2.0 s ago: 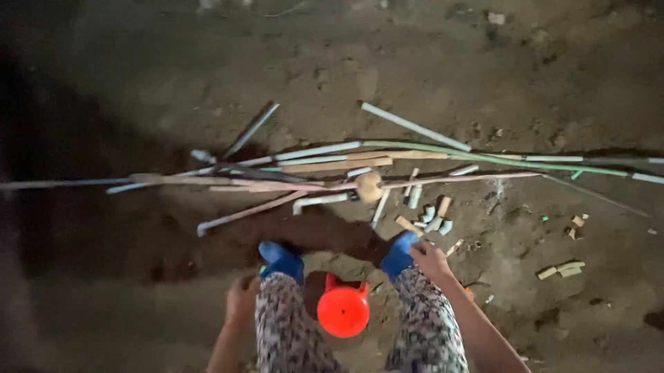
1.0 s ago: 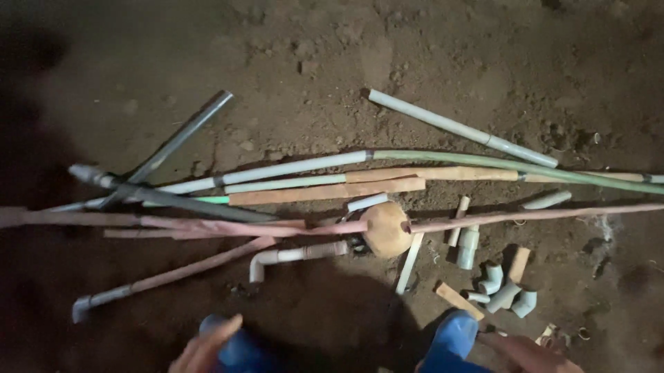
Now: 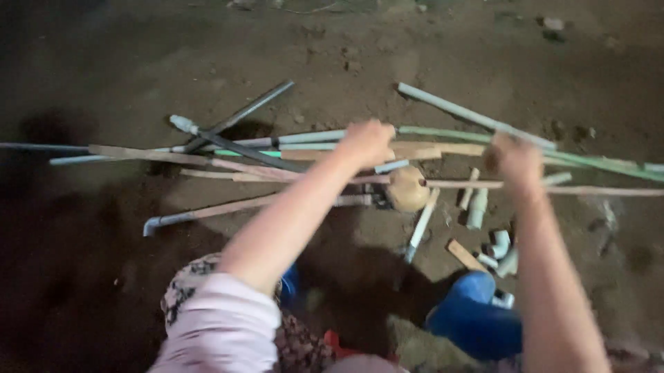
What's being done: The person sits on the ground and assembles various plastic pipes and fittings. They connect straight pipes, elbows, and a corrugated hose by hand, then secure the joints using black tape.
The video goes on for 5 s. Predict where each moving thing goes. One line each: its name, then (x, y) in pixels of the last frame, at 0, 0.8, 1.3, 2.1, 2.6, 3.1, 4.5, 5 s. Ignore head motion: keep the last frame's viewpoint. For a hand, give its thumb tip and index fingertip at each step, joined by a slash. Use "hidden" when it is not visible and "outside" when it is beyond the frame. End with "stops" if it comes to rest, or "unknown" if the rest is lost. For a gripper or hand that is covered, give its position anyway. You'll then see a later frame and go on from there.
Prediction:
pink and tan hose with taped joint: (220, 164) (215, 164) (192, 158) (177, 189) (183, 175) (193, 168) stops
left hand: (392, 163)/(389, 157) (355, 186)/(356, 188) (355, 164)/(353, 153) (339, 175)/(324, 196) (342, 168)/(327, 191) (338, 182)/(326, 185) (329, 176)/(324, 180) (331, 175)/(327, 173)
right hand: (486, 161)/(484, 163) (428, 173)/(431, 177) (374, 128)/(351, 141) (387, 151)/(384, 163) (384, 154)/(382, 161) (367, 177)/(371, 175) (360, 176)/(366, 170) (359, 175)/(362, 170)

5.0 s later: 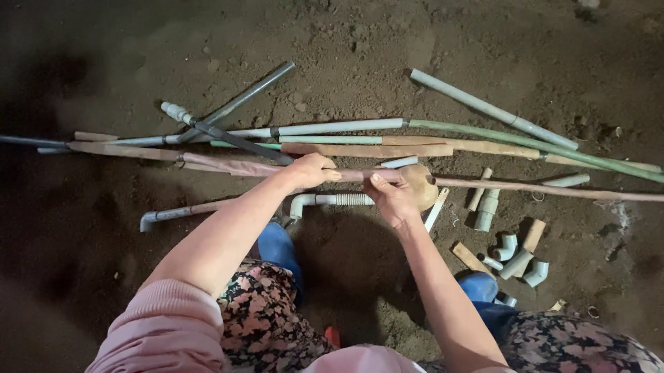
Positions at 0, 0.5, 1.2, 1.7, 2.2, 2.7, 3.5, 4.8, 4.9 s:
pink and tan hose with taped joint: (195, 159) (198, 158) (207, 165) (209, 164) (215, 163) (215, 171) (211, 166) (220, 164) (217, 165)
pink hose with dark pipe end: (565, 192) (565, 192) (565, 192) (601, 186) (595, 192) (574, 195) (578, 186) (556, 185) (556, 185)
left hand: (341, 176)/(337, 170) (345, 179)/(337, 175) (355, 169)/(351, 171) (348, 181)/(343, 179) (372, 178)/(360, 171) (377, 199)/(368, 190) (366, 194)/(353, 184) (364, 187)/(357, 177) (358, 200)/(352, 190)
right hand: (372, 176)/(376, 171) (367, 178)/(372, 175) (424, 177)/(415, 183) (451, 173)/(448, 184) (449, 174)/(441, 176) (428, 195)/(428, 196) (444, 196)/(441, 198) (406, 158)/(412, 162) (401, 163)/(408, 164)

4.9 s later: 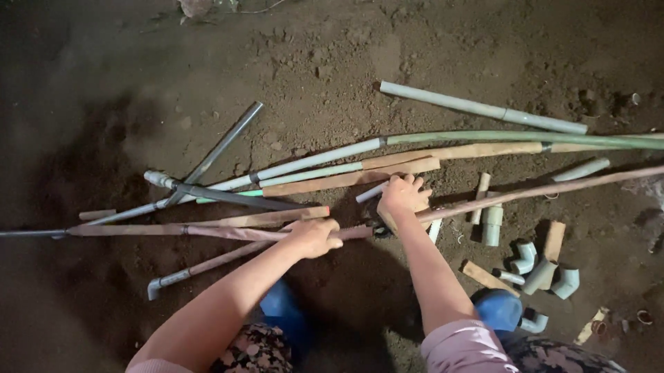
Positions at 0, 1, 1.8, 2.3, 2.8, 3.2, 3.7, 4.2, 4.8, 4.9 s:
pink hose with dark pipe end: (560, 188) (620, 189) (632, 200) (635, 212) (626, 205) (621, 202) (620, 203) stops
short gray PVC pipe: (372, 193) (349, 225) (415, 235) (413, 232) (408, 231) (410, 228) (408, 222) (415, 219) (409, 217) (408, 217)
left hand: (341, 244)/(336, 230) (342, 231)/(341, 218) (410, 252)/(405, 230) (406, 249)/(403, 230) (404, 244)/(401, 228) (410, 242)/(406, 226) (408, 230)/(402, 216) (409, 220)/(406, 209) stops
right hand: (386, 189)/(395, 188) (430, 211)/(441, 217) (467, 196)/(460, 203) (452, 197)/(443, 208) (446, 198)/(439, 202) (445, 199)/(439, 204) (439, 198)/(434, 202) stops

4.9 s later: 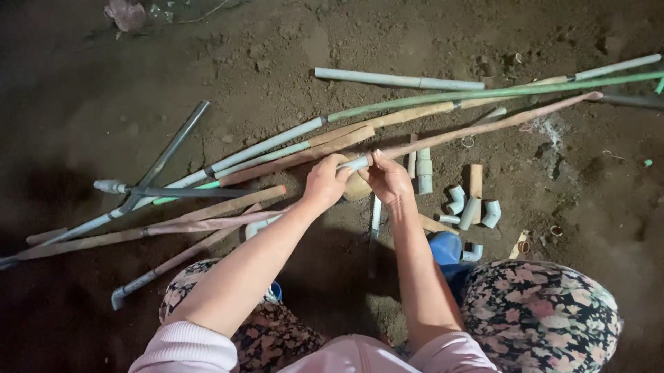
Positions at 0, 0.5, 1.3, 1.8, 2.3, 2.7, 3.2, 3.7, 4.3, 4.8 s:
pink hose with dark pipe end: (502, 123) (501, 129) (497, 129) (489, 152) (490, 160) (492, 159) (491, 150) (483, 153) (484, 155) (479, 157)
short gray PVC pipe: (351, 166) (350, 166) (359, 154) (343, 150) (320, 182) (353, 185) (329, 181) (338, 187) (334, 177) (315, 189)
left hand: (351, 169)/(347, 160) (355, 177)/(348, 158) (377, 171)/(353, 163) (356, 171)/(342, 180) (333, 199)/(325, 199) (357, 198)/(345, 185) (336, 198)/(328, 187) (342, 203)/(332, 186) (347, 198)/(329, 188) (326, 198)/(316, 181)
right hand: (376, 151)/(373, 154) (367, 154)/(366, 158) (368, 154)/(366, 155) (451, 144)/(438, 149) (475, 147)/(481, 151) (404, 162)/(398, 168) (467, 142)/(472, 148) (344, 176)/(339, 183) (345, 183)/(346, 188) (350, 172)/(347, 181)

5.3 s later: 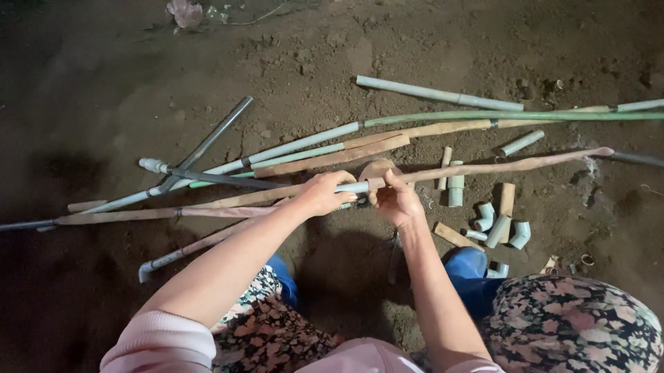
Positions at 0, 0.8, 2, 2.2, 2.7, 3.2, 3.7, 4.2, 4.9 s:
short gray PVC pipe: (350, 189) (352, 185) (351, 184) (353, 183) (357, 181) (371, 191) (370, 191) (363, 179) (360, 170)
left hand: (356, 196)/(356, 181) (356, 193)/(354, 180) (355, 192)/(354, 181) (359, 190)/(359, 177) (361, 189)/(358, 179) (374, 199)/(367, 185) (375, 198)/(369, 186) (368, 186)/(367, 172) (364, 177)/(360, 171)
right hand: (387, 168)/(383, 179) (384, 168)/(382, 174) (378, 170)/(379, 175) (382, 168)/(382, 172) (385, 164)/(384, 170) (394, 164)/(389, 174) (392, 170)/(389, 176) (396, 153)/(379, 166) (390, 154)/(370, 165)

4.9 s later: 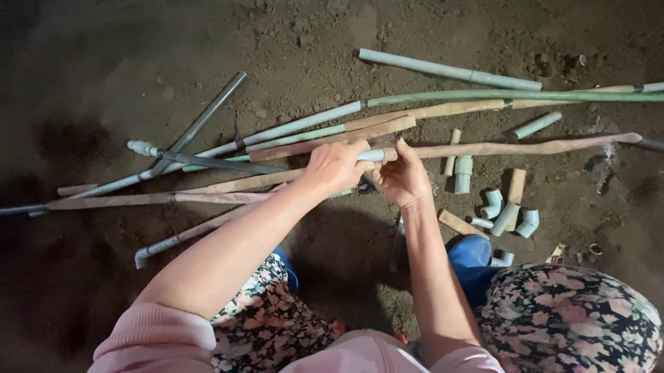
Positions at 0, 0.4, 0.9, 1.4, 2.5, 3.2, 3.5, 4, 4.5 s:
pink hose with dark pipe end: (529, 149) (528, 151) (490, 132) (497, 133) (463, 138) (469, 143) (504, 150) (533, 181) (517, 188)
short gray PVC pipe: (366, 156) (366, 154) (319, 176) (335, 123) (287, 84) (323, 131) (367, 110) (351, 147) (339, 165)
left hand: (370, 164)/(366, 157) (369, 160)/(367, 152) (334, 156)/(337, 160) (349, 136)/(336, 131) (293, 90)/(285, 87) (344, 142)/(323, 130) (395, 135)/(375, 115) (359, 149)/(362, 120) (348, 165)/(355, 149)
right hand: (399, 139)/(376, 150) (399, 139)/(378, 151) (377, 136)/(360, 146) (379, 127)/(362, 145) (374, 147)/(379, 134) (362, 155)/(352, 129) (396, 146)/(395, 106) (398, 158)/(393, 126) (385, 178)/(381, 149)

